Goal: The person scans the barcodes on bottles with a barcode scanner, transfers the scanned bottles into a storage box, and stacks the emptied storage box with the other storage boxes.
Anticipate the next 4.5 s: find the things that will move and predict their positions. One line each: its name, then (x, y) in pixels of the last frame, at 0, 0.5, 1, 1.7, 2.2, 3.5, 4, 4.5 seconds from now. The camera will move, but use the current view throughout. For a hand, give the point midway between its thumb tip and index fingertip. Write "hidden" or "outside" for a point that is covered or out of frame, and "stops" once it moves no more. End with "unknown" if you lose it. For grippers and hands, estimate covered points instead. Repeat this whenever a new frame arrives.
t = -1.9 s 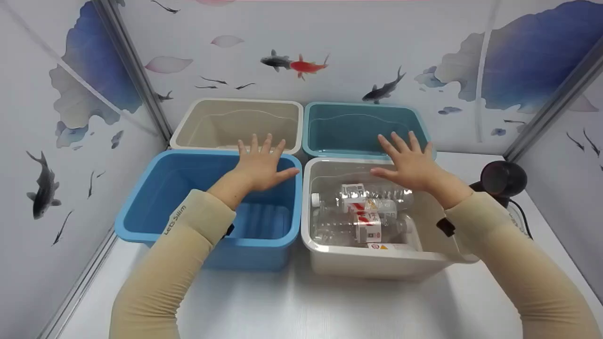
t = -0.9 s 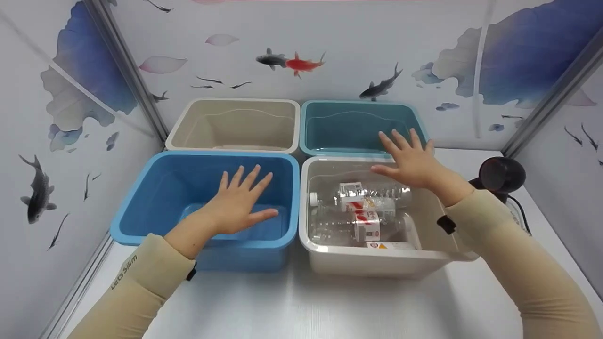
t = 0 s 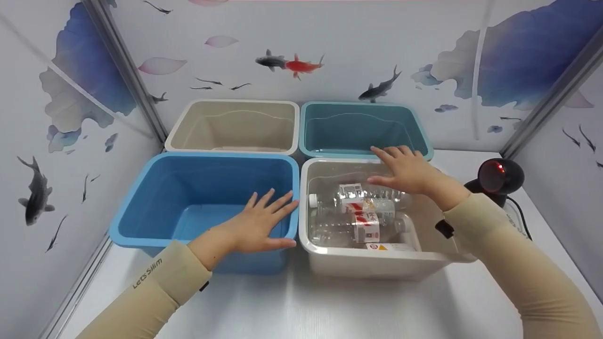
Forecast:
clear water bottle with red and white label: (361, 198) (361, 198) (360, 195) (364, 197) (367, 197) (390, 177) (410, 162) (436, 151)
right hand: (373, 166) (373, 194) (377, 199) (374, 199) (381, 199) (412, 183) (431, 170) (457, 159)

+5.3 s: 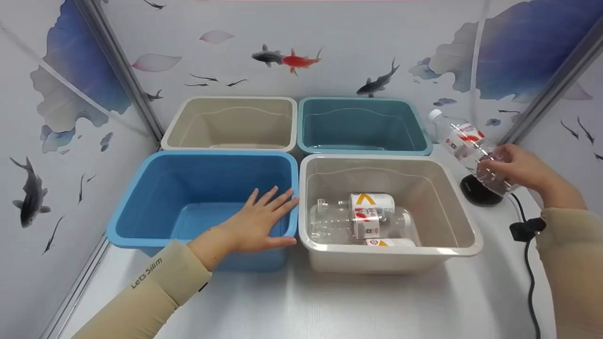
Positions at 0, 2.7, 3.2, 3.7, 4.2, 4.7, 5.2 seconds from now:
clear water bottle with red and white label: (472, 149) hidden (477, 174) (475, 168) (477, 163) (482, 160) (483, 154)

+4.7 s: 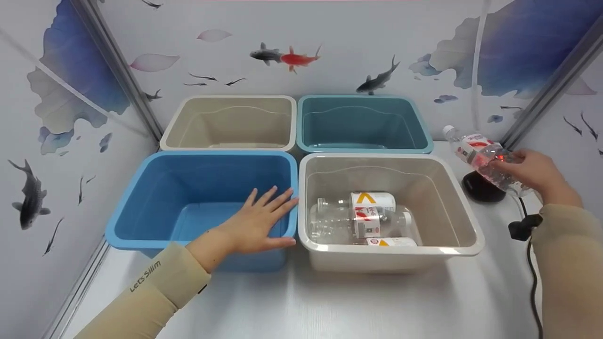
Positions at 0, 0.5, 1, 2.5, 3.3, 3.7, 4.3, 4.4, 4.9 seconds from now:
clear water bottle with red and white label: (483, 157) (485, 151) (482, 145) (433, 114) (378, 103) (340, 109) (296, 125) (293, 126) (284, 133)
right hand: (503, 161) (506, 156) (504, 149) (451, 118) (398, 105) (361, 106) (311, 121) (307, 123) (304, 134)

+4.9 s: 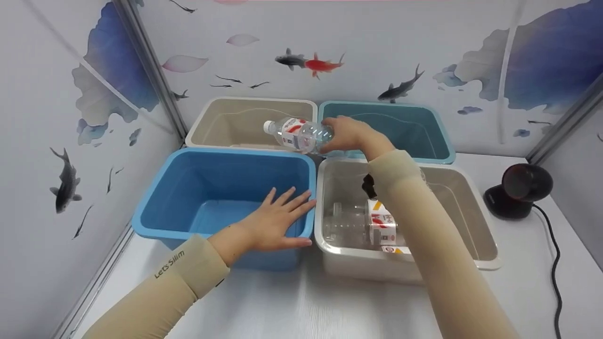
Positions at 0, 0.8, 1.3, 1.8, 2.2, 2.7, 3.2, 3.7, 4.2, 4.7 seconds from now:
clear water bottle with red and white label: (305, 137) (286, 135) (278, 135) (273, 138) (268, 142) hidden hidden hidden hidden hidden
right hand: (325, 138) (316, 134) (305, 133) (296, 135) (292, 137) (299, 136) (316, 131) (331, 133) (352, 146) (372, 167)

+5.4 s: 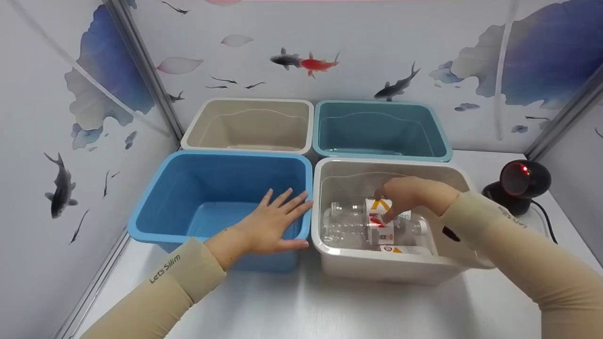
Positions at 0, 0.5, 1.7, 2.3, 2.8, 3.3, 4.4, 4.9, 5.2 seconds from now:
clear water bottle with red and white label: (372, 229) (370, 228) (374, 226) (376, 216) (379, 205) (383, 202) (404, 176) (427, 161) (440, 157)
right hand: (383, 213) (388, 227) (382, 215) (390, 214) (391, 203) (396, 198) (421, 178) (441, 167) (455, 164)

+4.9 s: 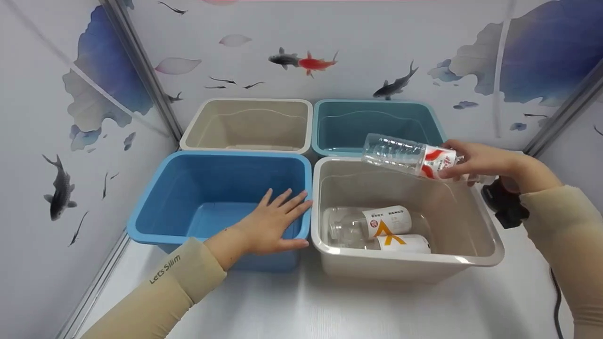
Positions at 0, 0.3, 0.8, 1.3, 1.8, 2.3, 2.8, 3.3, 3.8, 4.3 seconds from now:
clear water bottle with red and white label: (426, 159) (439, 156) (459, 148) (482, 143) (489, 154) (492, 162) (493, 164) (490, 165) stops
right hand: (441, 165) (454, 162) (477, 155) (498, 156) (496, 170) stops

